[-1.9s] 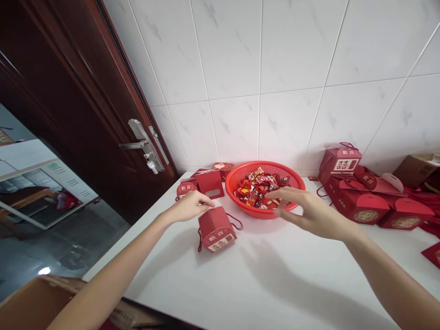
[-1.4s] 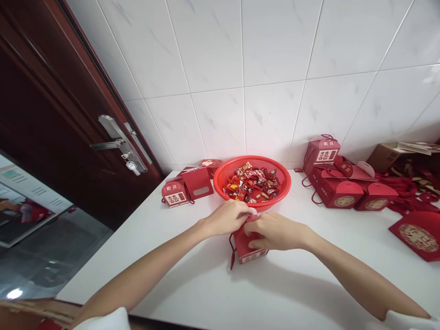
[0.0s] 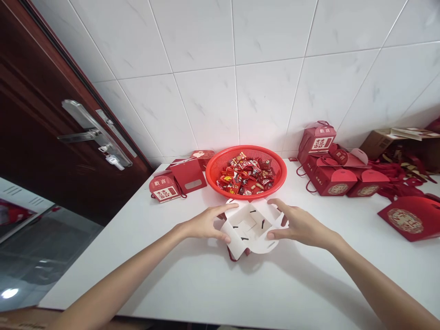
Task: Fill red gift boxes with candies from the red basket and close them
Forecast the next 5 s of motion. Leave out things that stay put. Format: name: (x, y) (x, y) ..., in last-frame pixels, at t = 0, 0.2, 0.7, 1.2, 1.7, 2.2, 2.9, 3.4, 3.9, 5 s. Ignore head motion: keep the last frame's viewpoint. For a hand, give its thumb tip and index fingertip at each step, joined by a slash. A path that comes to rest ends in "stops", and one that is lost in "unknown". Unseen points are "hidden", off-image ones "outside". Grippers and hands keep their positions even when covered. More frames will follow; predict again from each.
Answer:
handful of wrapped candies: hidden hidden hidden (255, 164) (251, 165) (254, 163) (259, 162) (259, 161) (263, 159) (263, 158)
left hand: (231, 244)/(239, 206) (227, 242)/(238, 205) (243, 197)/(245, 196) (248, 198)/(254, 185) (253, 175)/(256, 165) (250, 165)/(251, 156) (246, 152)/(249, 157) (244, 157)/(249, 160) (231, 180)/(227, 175) (240, 187)/(235, 180)
right hand: (265, 234)/(266, 208) (270, 225)/(268, 203) (259, 156)/(262, 159) (251, 165)/(254, 166) (253, 156)/(252, 161) (256, 160)/(253, 159) (260, 148)/(259, 156) (257, 152)/(260, 156) (260, 152)/(265, 154) (260, 153)/(264, 155)

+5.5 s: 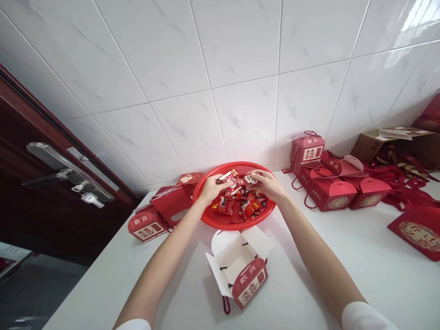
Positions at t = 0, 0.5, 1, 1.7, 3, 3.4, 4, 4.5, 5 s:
red gift box with cord handles: (241, 270) (241, 270) (241, 270) (244, 268) (249, 273) (250, 269) (255, 267) (256, 271) (261, 276)
handful of wrapped candies: (251, 180) (251, 178) (253, 177) (246, 202) (239, 287) (239, 287) (239, 287) hidden hidden
left hand: (235, 182)/(231, 180) (240, 176)/(245, 179) (235, 197)/(233, 199) (220, 238)/(221, 241) (222, 282)/(236, 247) (224, 279)/(237, 240) (241, 265)/(245, 236) (254, 259)/(246, 223) (260, 258)/(245, 258)
right hand: (249, 173)/(251, 175) (251, 171)/(254, 174) (251, 171)/(255, 174) (240, 193)/(241, 193) (235, 254)/(227, 255) (260, 245)/(259, 242) (255, 317)/(245, 261) (258, 272)/(262, 273) (264, 248)/(264, 237)

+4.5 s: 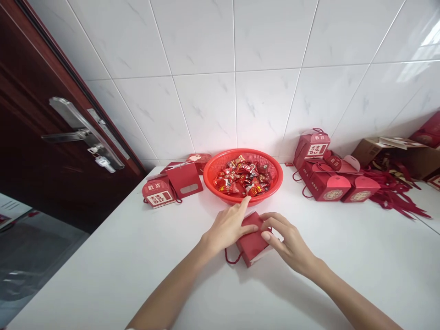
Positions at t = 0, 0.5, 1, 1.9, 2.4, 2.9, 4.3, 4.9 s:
red gift box with cord handles: (254, 240) (258, 244) (257, 235) (253, 225) (268, 227) (250, 237) (318, 157) (322, 156)
left hand: (256, 226)/(251, 199) (264, 223)/(249, 225) (256, 236)/(254, 223) (251, 223)/(256, 210) (249, 218)/(260, 194) (267, 250)/(274, 207) (267, 238)/(268, 238) (263, 238)/(269, 238)
right hand: (262, 231)/(262, 237) (266, 218)/(266, 211) (272, 207)/(266, 223) (278, 208)/(276, 208) (270, 206)/(271, 207) (256, 213)/(256, 218) (304, 145)/(312, 146) (313, 150)/(313, 146)

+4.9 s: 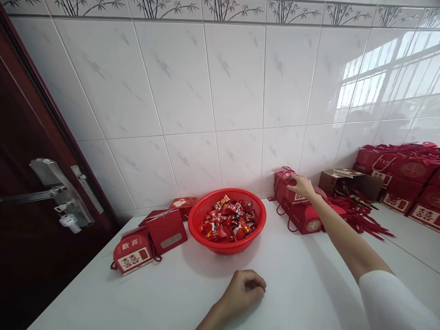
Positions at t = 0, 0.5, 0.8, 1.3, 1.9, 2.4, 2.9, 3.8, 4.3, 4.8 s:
red gift box with cord handles: (133, 253) (133, 253) (133, 253) (133, 253) (133, 255) (198, 314) (254, 278) (272, 303) (270, 304) (262, 306)
left hand: (259, 294)/(266, 292) (260, 296)/(266, 293) (263, 296)/(267, 293) (179, 209)/(179, 206) (132, 251)/(133, 249) (188, 283)/(194, 292) (243, 300)/(247, 310) (268, 301)/(266, 294) (258, 310)/(257, 268) outside/(245, 280)
right hand: (288, 186)/(287, 182) (284, 184)/(289, 181) (291, 180)/(292, 179) (268, 258)/(269, 266) (266, 267)/(267, 276) (260, 271)/(257, 273) (251, 286)/(243, 286) (272, 285)/(265, 275) (282, 268)/(266, 249) (268, 271)/(256, 262)

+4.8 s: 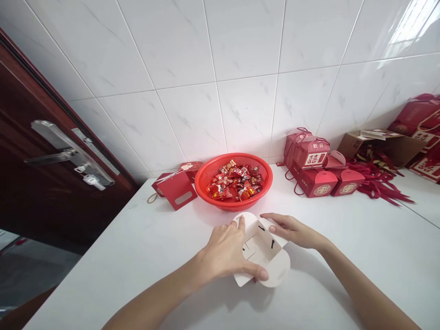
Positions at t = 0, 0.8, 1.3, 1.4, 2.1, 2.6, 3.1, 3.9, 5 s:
red gift box with cord handles: (260, 251) (244, 239) stops
bunch of candies with dark red packet: hidden hidden hidden hidden (254, 164) (256, 165) (243, 164) (258, 165) (256, 164)
left hand: (268, 280)/(246, 231) (230, 202)/(224, 208) (232, 180)/(232, 167) (239, 182)/(237, 166) (239, 176)/(239, 176) (241, 190)/(247, 186) (237, 169)/(242, 163) (249, 191)/(254, 185) (246, 183)/(249, 182)
right hand: (268, 226)/(258, 217) (250, 183)/(248, 186) (251, 159)/(251, 159) (250, 160)/(251, 160) (253, 160)/(254, 160) (254, 160)/(254, 160) (242, 163)/(246, 164) (257, 155)/(262, 158) (255, 157)/(258, 158)

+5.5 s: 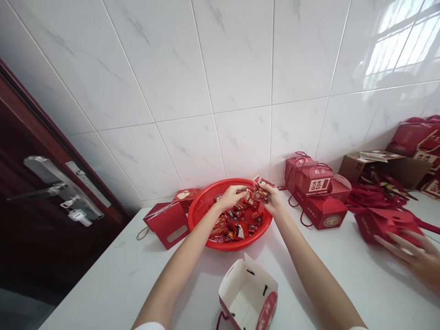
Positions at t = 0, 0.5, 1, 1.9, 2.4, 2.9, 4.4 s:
red gift box with cord handles: (248, 296) (248, 296) (248, 296) (248, 296) (254, 305) (258, 294) (257, 286)
bunch of candies with dark red packet: (261, 191) (273, 207) (273, 241) (284, 252) (261, 260) (254, 251) (251, 298)
small red and gold wrapped candy: (246, 193) (235, 210) (229, 224) (239, 247) (244, 319) (244, 319) hidden
left hand: (251, 196)/(253, 195) (237, 212)/(231, 196) (230, 230)/(224, 211) (230, 247)/(230, 224) (234, 288)/(234, 299) (239, 287)/(248, 280) (237, 301)/(249, 260)
right hand: (258, 185)/(259, 183) (263, 196)/(259, 194) (264, 225)/(258, 216) (271, 241)/(270, 231) (248, 263)/(244, 265) (240, 242)/(236, 251) (275, 287)/(271, 264)

